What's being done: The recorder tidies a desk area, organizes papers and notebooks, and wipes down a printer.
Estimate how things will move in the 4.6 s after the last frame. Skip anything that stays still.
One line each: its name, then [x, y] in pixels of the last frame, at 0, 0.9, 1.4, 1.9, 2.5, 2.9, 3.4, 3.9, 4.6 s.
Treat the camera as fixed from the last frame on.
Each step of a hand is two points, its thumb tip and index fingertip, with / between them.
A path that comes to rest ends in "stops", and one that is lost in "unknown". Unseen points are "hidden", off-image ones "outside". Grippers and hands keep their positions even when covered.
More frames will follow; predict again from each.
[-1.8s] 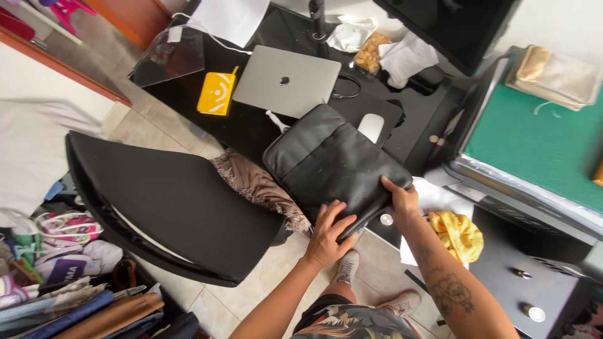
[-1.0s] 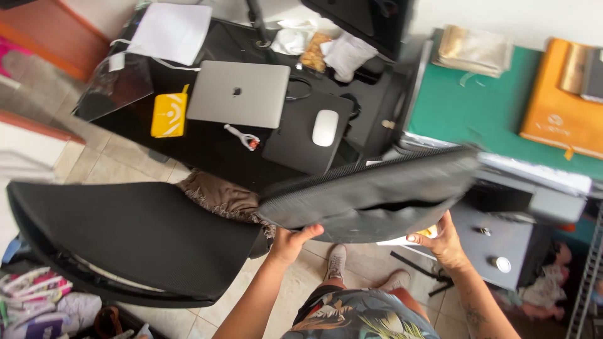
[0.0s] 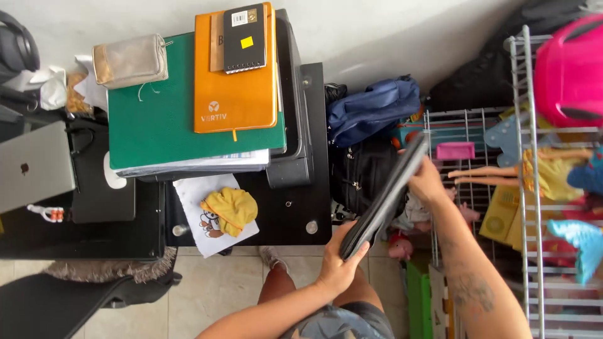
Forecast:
black leather laptop sleeve: [384, 198] [353, 182] [356, 176] [355, 181] [352, 164] [360, 169] [352, 173] [357, 152] [355, 164]
blue backpack: [373, 111] [373, 111] [373, 111] [373, 111] [380, 82] [386, 91] stops
left hand: [369, 246]/[363, 227] [362, 219]/[349, 224] [359, 211]/[356, 213] [372, 216]/[363, 226] [359, 193]/[363, 201] [353, 197]/[357, 201] [356, 204]/[360, 210] [344, 231]/[346, 224] [221, 221]/[215, 208]
right hand: [398, 172]/[402, 152] [355, 148]/[354, 134] [370, 181]/[360, 190] [389, 126]/[386, 133] [378, 72]/[367, 79] [376, 120]/[372, 122] [353, 131]/[356, 132] [366, 132]/[361, 139] [235, 223]/[236, 207]

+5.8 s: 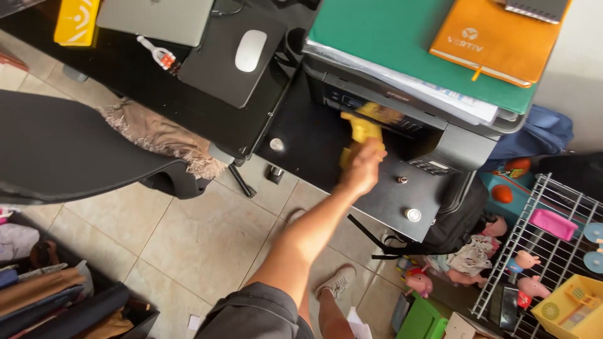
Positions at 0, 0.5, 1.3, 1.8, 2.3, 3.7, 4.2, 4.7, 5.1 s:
yellow cleaning cloth: [361, 135] [342, 216] [395, 229] [423, 191] [394, 255] [302, 111] [312, 76] [287, 103] [288, 131]
paper with cat drawing: hidden hidden [401, 260] [387, 296] [377, 335] hidden hidden [346, 272] [350, 284]
left hand: [375, 156]/[380, 153] [347, 230]/[351, 222] [385, 241]/[395, 238] [418, 199]/[436, 195] [391, 250]/[398, 246] [309, 120]/[311, 114] [322, 59]/[330, 49] [303, 115]/[303, 108] [287, 127]/[285, 121]

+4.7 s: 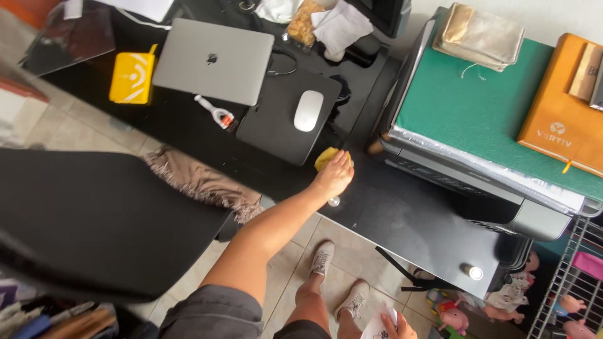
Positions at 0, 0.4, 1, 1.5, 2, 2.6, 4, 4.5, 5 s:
yellow cleaning cloth: [330, 159] [336, 190] [316, 166] [323, 166] [324, 167] [313, 181] [315, 161] [348, 156] [384, 214]
paper with cat drawing: [379, 325] [384, 338] [372, 274] [362, 233] [370, 233] [388, 262] [411, 327] [414, 338] outside
left hand: [349, 173]/[347, 165] [338, 189]/[335, 182] [319, 189]/[317, 170] [321, 197]/[325, 177] [325, 197]/[328, 178] [341, 218]/[348, 194] [321, 188]/[319, 164] [358, 181]/[356, 162] [377, 232]/[380, 223]
right hand: [381, 320]/[391, 310] [390, 324]/[404, 317] [356, 230]/[359, 214] [338, 193]/[343, 182] [340, 195]/[343, 188] [348, 231]/[357, 203] [406, 304]/[414, 288] [412, 317]/[420, 304] [428, 320]/[437, 308]

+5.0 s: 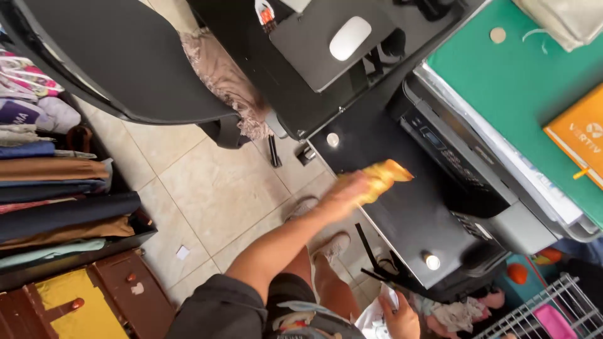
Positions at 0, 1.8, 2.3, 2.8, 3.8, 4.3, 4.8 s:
yellow cleaning cloth: [381, 179] [323, 109] [398, 71] [344, 132] [327, 89] stops
paper with cat drawing: [377, 318] hidden hidden [339, 282] [366, 193] [349, 191] [390, 218]
left hand: [366, 192]/[373, 185] [317, 126]/[321, 101] [391, 75]/[411, 55] [331, 141]/[344, 136] [370, 130]/[377, 111] [376, 162]/[381, 160] [592, 42]/[590, 38]

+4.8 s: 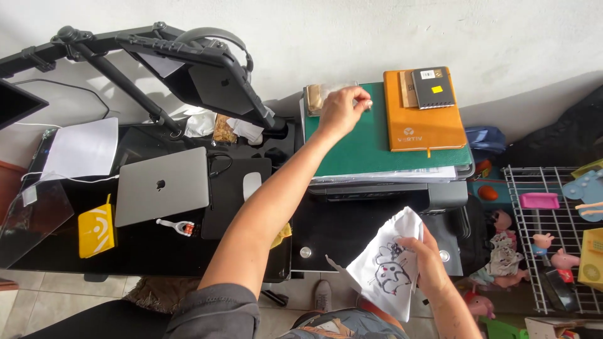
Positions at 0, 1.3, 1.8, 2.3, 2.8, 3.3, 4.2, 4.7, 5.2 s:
black leather laptop sleeve: [464, 221] [464, 221] [464, 221] [464, 221] [464, 221] [464, 221] [495, 198] outside outside
paper with cat drawing: [388, 266] [452, 275] outside outside [532, 321] [452, 266] [383, 249] [376, 246] [376, 246]
left hand: [371, 101]/[368, 99] [404, 260]/[411, 256] [497, 284]/[508, 306] [513, 314]/[510, 311] [447, 280]/[450, 287] [389, 237]/[383, 251] [377, 255]/[369, 245] [590, 252]/[552, 205] [355, 29]/[350, 16]
right hand: [403, 241]/[400, 219] [487, 289]/[486, 273] outside outside [577, 319]/[567, 313] [496, 257]/[486, 264] [507, 213]/[512, 211] outside [462, 63]/[486, 36]

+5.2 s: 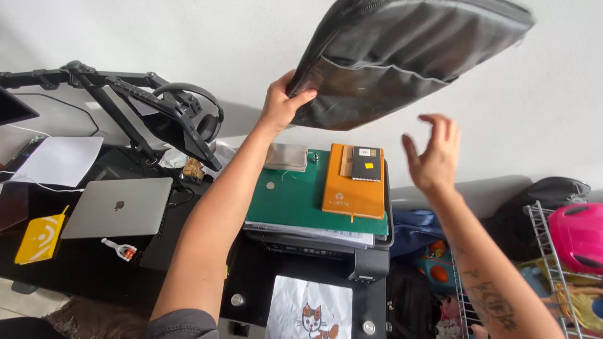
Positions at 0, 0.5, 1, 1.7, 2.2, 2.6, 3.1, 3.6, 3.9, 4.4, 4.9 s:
black leather laptop sleeve: [400, 61] [341, 85] [334, 82] [342, 146] stops
paper with cat drawing: [311, 311] [311, 311] [311, 311] [311, 311] [311, 311] [324, 305] [329, 306] [337, 264] [338, 244] [337, 245] [275, 236]
orange notebook with notepads on top: [354, 181] [354, 181] [354, 181] [354, 181] [354, 181] [354, 181] [354, 181] [354, 181] [368, 171] [371, 168] [369, 173]
left hand: [313, 93]/[312, 82] [298, 114]/[289, 109] [302, 122]/[294, 122] [294, 114]/[274, 99] [290, 297]/[279, 288] [297, 317]/[292, 316] [296, 294]/[289, 281] [308, 256]/[310, 255] [308, 249]/[311, 248] [307, 256]/[313, 259] [263, 262]/[269, 261]
right hand: [404, 137]/[424, 118] [340, 181]/[354, 159] [368, 123]/[385, 117] [368, 163]/[377, 148] [364, 311]/[377, 290] [352, 307]/[371, 283] [370, 293]/[375, 285] [378, 204]/[375, 182] [386, 200]/[372, 186] [386, 189]/[408, 198] [392, 193]/[406, 195]

